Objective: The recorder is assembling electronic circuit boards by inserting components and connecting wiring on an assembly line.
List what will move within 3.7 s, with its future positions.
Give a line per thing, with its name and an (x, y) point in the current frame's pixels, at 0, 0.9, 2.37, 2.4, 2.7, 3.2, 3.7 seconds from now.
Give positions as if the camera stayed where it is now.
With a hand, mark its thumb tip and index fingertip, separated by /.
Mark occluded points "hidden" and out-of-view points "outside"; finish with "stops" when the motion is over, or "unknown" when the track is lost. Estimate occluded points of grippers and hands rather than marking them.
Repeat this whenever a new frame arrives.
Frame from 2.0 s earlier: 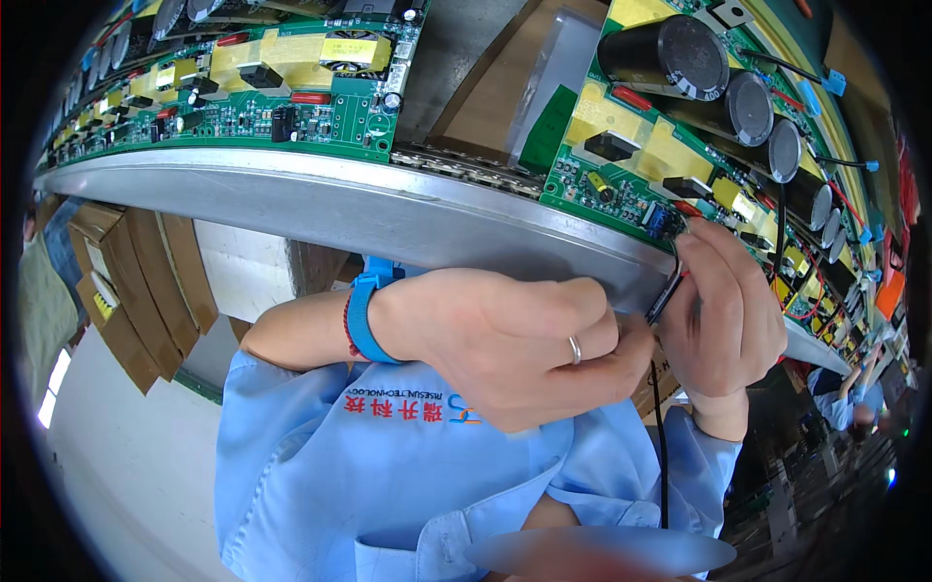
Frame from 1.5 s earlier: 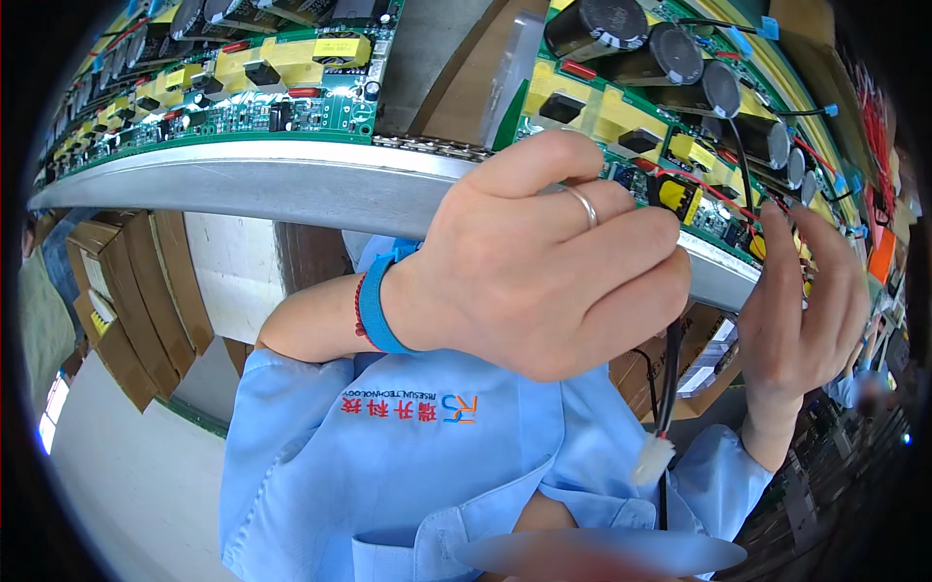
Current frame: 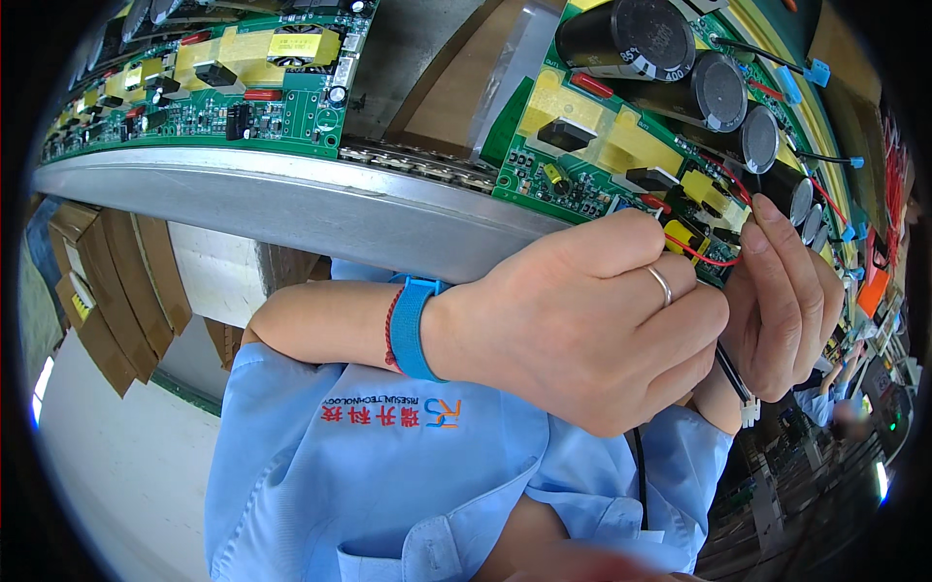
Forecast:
green circuit board with capacitors: (699, 160) (699, 160) (709, 177) (714, 184) (758, 211) (797, 268) (819, 289)
green circuit board with capacitors: (211, 73) (211, 73) (211, 73) (211, 73) (211, 73) (150, 78) (214, 28)
black cable with white connector: (722, 361) (724, 359) (744, 201) (744, 201) (744, 201) hidden hidden
left hand: (639, 339)/(642, 324) (640, 340)/(648, 322) (511, 131)/(562, 103) (511, 139)/(569, 110) (569, 170)/(623, 147) (173, 127)/(164, 107) (144, 126)/(141, 102)
right hand: (748, 245)/(752, 217) (741, 229)/(750, 208) (558, 342)/(549, 312) (554, 330)/(548, 296) (598, 277)/(602, 234) (706, 259)/(696, 210) (748, 273)/(750, 237)

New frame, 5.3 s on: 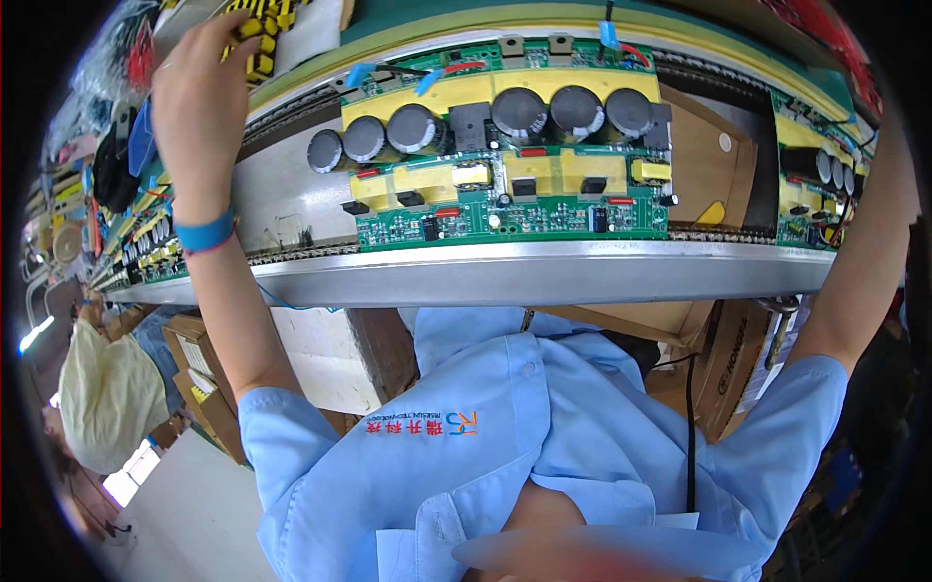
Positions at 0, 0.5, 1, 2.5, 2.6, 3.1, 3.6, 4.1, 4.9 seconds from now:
black cable with white connector: hidden hidden (828, 193) (564, 456) (574, 453) (563, 387) (572, 376) (564, 374) (615, 313)
left hand: (249, 45)/(249, 19) (609, 219)/(681, 175) (604, 207)/(664, 159) (559, 352)/(570, 358) (572, 351)/(587, 357) (563, 290)/(581, 261) (574, 287)/(587, 253) (576, 279)/(586, 248) (600, 372)/(606, 318)

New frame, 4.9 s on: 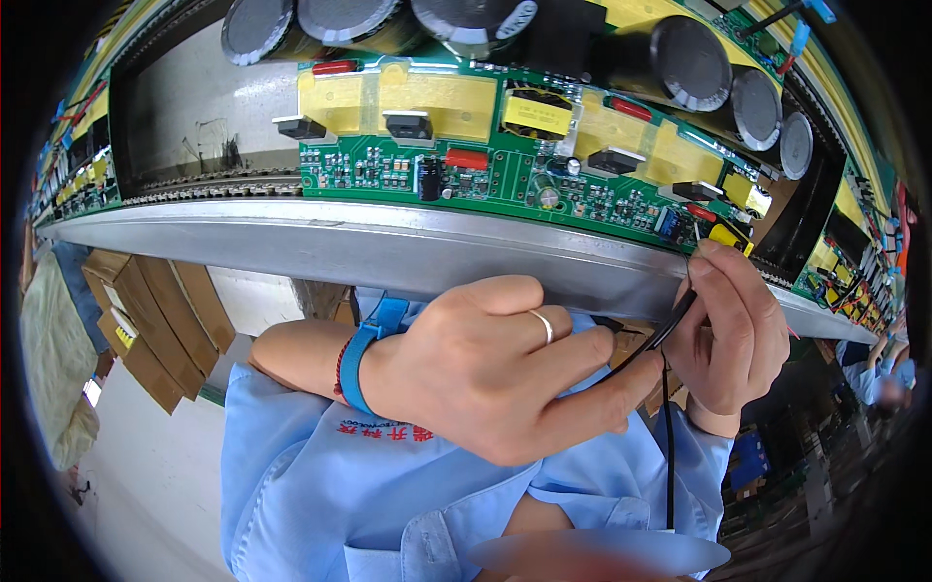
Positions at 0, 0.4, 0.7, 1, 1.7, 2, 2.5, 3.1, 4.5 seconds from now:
black cable with white connector: (648, 346) (640, 341) (570, 183) (656, 176) (568, 98) (591, 94) (623, 101) (638, 114) (650, 114)
left hand: (617, 411)/(642, 356) (597, 389)/(651, 347) (578, 273)/(647, 238) (560, 172)/(670, 122) (566, 215)/(653, 181) (573, 222)/(647, 176) (621, 289)/(631, 227) (623, 280)/(623, 242) (465, 319)/(496, 314)
right hand: (706, 269)/(704, 251) (718, 266)/(720, 233) (712, 256)/(718, 226) (691, 246)/(706, 198) (733, 326)/(747, 305) (749, 299)/(765, 285) (766, 279)/(779, 276) (782, 259)/(809, 261) (791, 182)/(818, 132)

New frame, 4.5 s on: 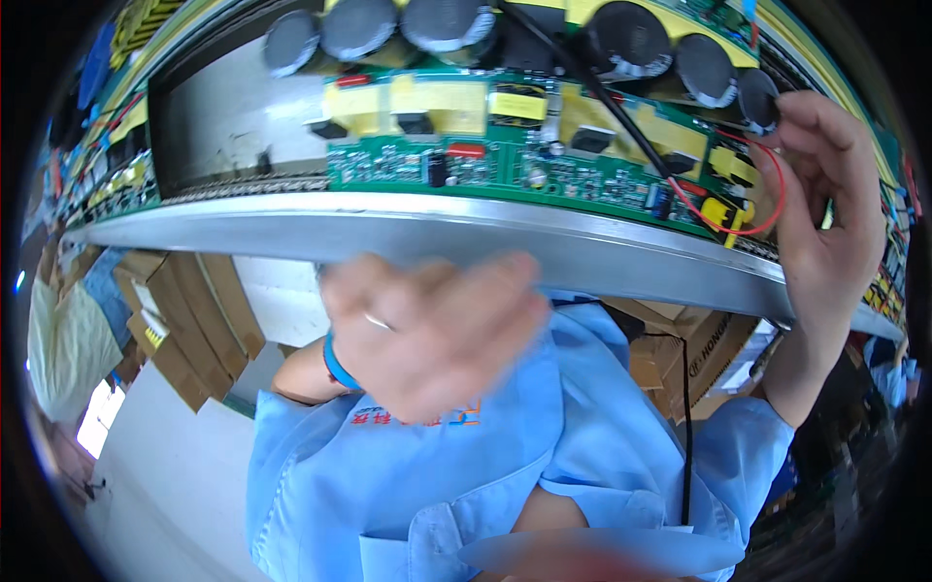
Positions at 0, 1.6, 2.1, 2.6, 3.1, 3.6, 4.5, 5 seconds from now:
black cable with white connector: hidden hidden hidden hidden (894, 183) (875, 214) (756, 239) (334, 198)
small yellow transformer: hidden hidden hidden hidden (430, 136) (521, 174) (448, 173) (448, 173)
left hand: (475, 302)/(500, 293) (354, 174)/(335, 169) (193, 99)/(181, 88) outside (418, 151)/(426, 77) (497, 193)/(526, 147) (592, 330)/(588, 300) (415, 243)/(386, 203)

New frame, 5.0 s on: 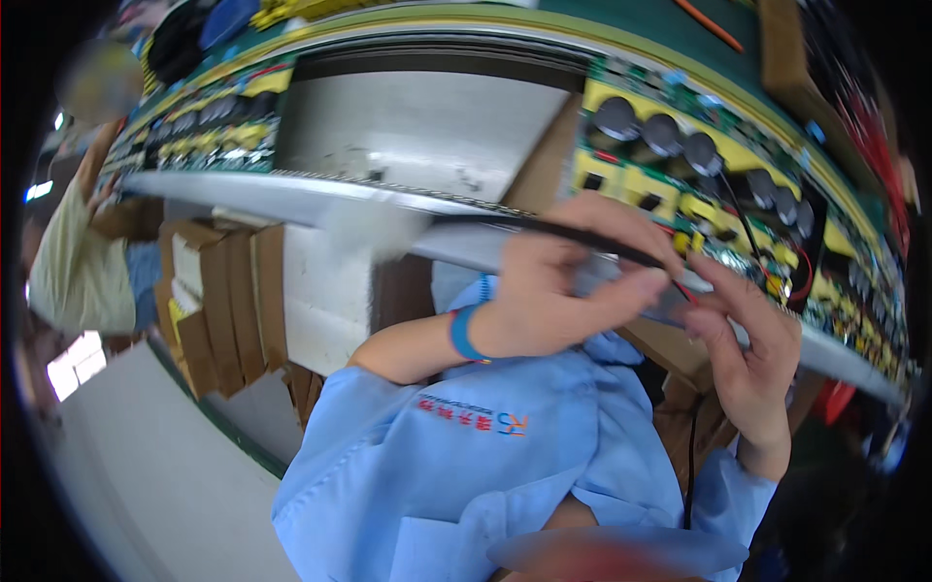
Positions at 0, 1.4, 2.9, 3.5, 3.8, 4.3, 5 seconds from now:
black cable with white connector: (561, 233) (643, 329) (644, 284) (607, 311) (610, 313) (609, 321) (649, 337)
left hand: (647, 286)/(647, 252) (630, 343)/(659, 329) (616, 306)/(635, 270) (612, 274)/(628, 247) (599, 286)/(621, 263) (594, 313)/(638, 292) (610, 339)/(650, 341)
right hand: (688, 317)/(699, 255) (659, 338)/(659, 311) (669, 289)/(667, 273) (662, 286)/(670, 268) (655, 286)/(659, 268) (681, 276)/(681, 259) (675, 281)/(676, 262)

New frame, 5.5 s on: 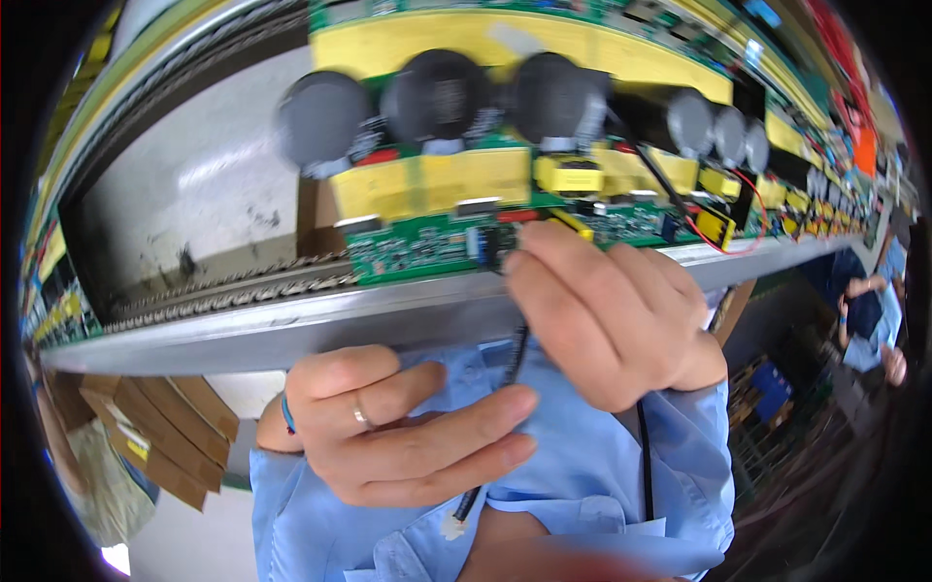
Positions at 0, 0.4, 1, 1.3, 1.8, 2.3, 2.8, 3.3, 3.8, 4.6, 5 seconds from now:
green circuit board with capacitors: (561, 153) (561, 153) (561, 153) (561, 153) (561, 153) (561, 153) (561, 153) (561, 153) (561, 153) (515, 136) (624, 151)
black cable with white connector: (510, 386) (460, 412) (591, 401) (618, 383) (648, 353) (660, 354) (664, 354) (700, 305) (563, 117) (494, 118) (494, 118)
left hand: (471, 426)/(511, 433) (479, 410)/(490, 423) (553, 392)/(585, 366) (589, 386)/(619, 365) (604, 364)/(639, 340) (613, 374)/(635, 345) (616, 366)/(644, 344) (599, 326)/(637, 288) (538, 225)/(576, 175) (331, 219)/(300, 184) (458, 228)/(433, 165)
right hand: (544, 283)/(534, 259) (637, 314)/(632, 283) (685, 275)/(705, 267) (673, 249)/(686, 231) (630, 222)/(626, 191) (644, 201)/(627, 174) (632, 202)/(622, 172) (671, 222)/(670, 151) (739, 255)/(758, 236) (605, 336)/(601, 327) (516, 353)/(487, 323)

